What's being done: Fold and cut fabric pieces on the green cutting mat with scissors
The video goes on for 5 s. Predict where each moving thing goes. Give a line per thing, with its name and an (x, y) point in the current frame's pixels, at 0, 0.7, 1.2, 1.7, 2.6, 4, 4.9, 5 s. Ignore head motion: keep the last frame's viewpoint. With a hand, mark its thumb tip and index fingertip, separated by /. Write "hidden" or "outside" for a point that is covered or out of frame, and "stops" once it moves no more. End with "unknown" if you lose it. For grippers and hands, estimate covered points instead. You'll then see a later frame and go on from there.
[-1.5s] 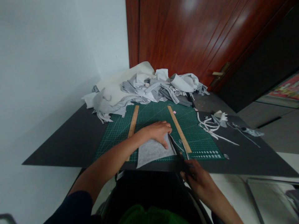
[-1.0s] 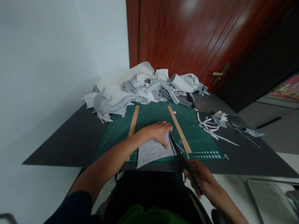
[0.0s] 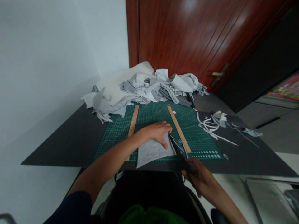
light gray fabric piece: (154, 150) (154, 150) (154, 150) (154, 150) (154, 150) (156, 149) (159, 147) (159, 148)
black scissors: (183, 159) (182, 160) (184, 162) (185, 161) (184, 161) (182, 102) (175, 116) (175, 117)
left hand: (166, 151)/(169, 135) (166, 151)/(170, 137) (166, 151)/(169, 134) (167, 151)/(168, 136) (167, 150)/(168, 135) (168, 142)/(165, 136) stops
right hand: (181, 170)/(184, 164) (180, 170)/(183, 163) (185, 167)/(186, 162) (186, 167)/(186, 163) (185, 167)/(186, 163) (174, 116)/(177, 113) (175, 127)/(169, 126) (175, 128)/(169, 127)

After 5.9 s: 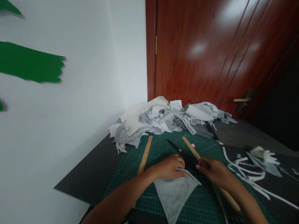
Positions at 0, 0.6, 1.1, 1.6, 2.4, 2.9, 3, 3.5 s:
light gray fabric piece: (175, 192) (176, 181) (176, 171) (175, 169) (174, 168) (175, 167) (174, 166) (177, 157)
thin gray fabric strip: (221, 202) (218, 194) (215, 191) hidden hidden hidden hidden hidden
left hand: (189, 180)/(183, 175) (186, 166)/(177, 167) (178, 148)/(176, 151) (172, 145)/(175, 147) (172, 143)/(173, 148) (169, 141)/(173, 149) (170, 142)/(171, 149) (169, 142)/(170, 144)
right hand: (198, 167)/(198, 170) (217, 189)/(208, 179) (209, 182)/(210, 180) (232, 146)/(238, 149) (183, 147)/(180, 153) (176, 152)/(175, 151) (177, 151)/(176, 153) (182, 145)/(182, 145)

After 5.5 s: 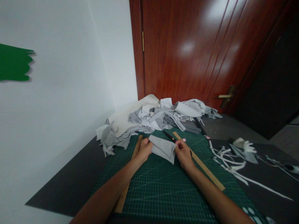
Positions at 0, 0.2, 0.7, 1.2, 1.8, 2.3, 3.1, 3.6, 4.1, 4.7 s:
light gray fabric piece: (163, 149) (166, 151) (165, 150) (167, 156) (167, 153) (164, 149) (166, 151) (173, 164) (160, 148) (164, 145)
left hand: (157, 139)/(157, 142) (160, 142)/(159, 145) (155, 138)/(157, 143) (162, 143)/(159, 142) (159, 140)/(157, 134) (156, 137)/(156, 139) (156, 136)/(155, 143) (167, 156)/(166, 148) unknown
right hand: (172, 146)/(176, 147) (175, 144)/(178, 147) (171, 142)/(166, 143) (170, 143)/(167, 143) (172, 143)/(170, 145) (173, 144)/(171, 146) (174, 144)/(174, 146) (171, 151)/(169, 153) (172, 153)/(174, 155) (181, 140)/(178, 140)

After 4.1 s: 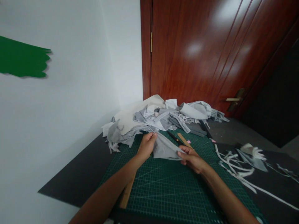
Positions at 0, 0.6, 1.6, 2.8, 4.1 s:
light gray fabric piece: (165, 147) (170, 145) (167, 155) (163, 157) (162, 160)
right hand: (177, 153)/(179, 155) (186, 141)/(184, 141) (178, 147)/(180, 143) (177, 165)/(176, 164) (172, 166)/(175, 166)

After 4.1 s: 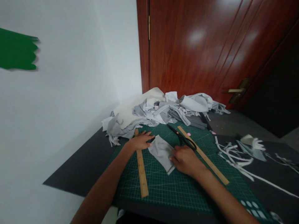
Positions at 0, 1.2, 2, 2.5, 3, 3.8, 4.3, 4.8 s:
light gray fabric piece: (162, 152) (169, 153) (171, 142) (170, 140) (169, 134) (172, 140) (173, 144) (172, 143)
left hand: (150, 146)/(154, 137) (159, 155)/(158, 147) (164, 133)/(161, 136) (161, 131)/(162, 127) (165, 137)/(163, 133) (166, 138)/(163, 132) (168, 140)/(167, 142) (168, 139)/(165, 134)
right hand: (172, 157)/(174, 158) (178, 151)/(175, 145) (179, 135)/(176, 137) (178, 139)/(178, 138) (178, 143)/(177, 135) (181, 136)/(186, 137) (180, 137)/(185, 140) (180, 137)/(185, 137)

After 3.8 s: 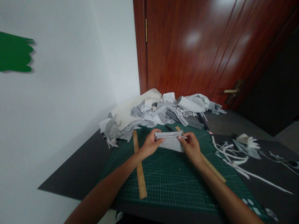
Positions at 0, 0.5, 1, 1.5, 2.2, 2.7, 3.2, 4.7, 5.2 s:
light gray fabric piece: (170, 141) (171, 144) (170, 144) (172, 148) (168, 146) (169, 148) (173, 147) (170, 150) (170, 151)
left hand: (164, 139)/(161, 133) (166, 141)/(165, 143) (166, 140)/(163, 135) (166, 142)/(165, 143) (168, 140)/(166, 139) (171, 147)/(169, 144) (173, 151)/(168, 149) (166, 137)/(161, 141) (166, 139)/(161, 141)
right hand: (179, 137)/(183, 137) (178, 138)/(182, 141) (178, 137)/(182, 137) (177, 138)/(181, 140) (172, 143)/(168, 141) (174, 140)/(172, 143) (180, 138)/(178, 141) (177, 140)/(175, 147) (176, 139)/(174, 141)

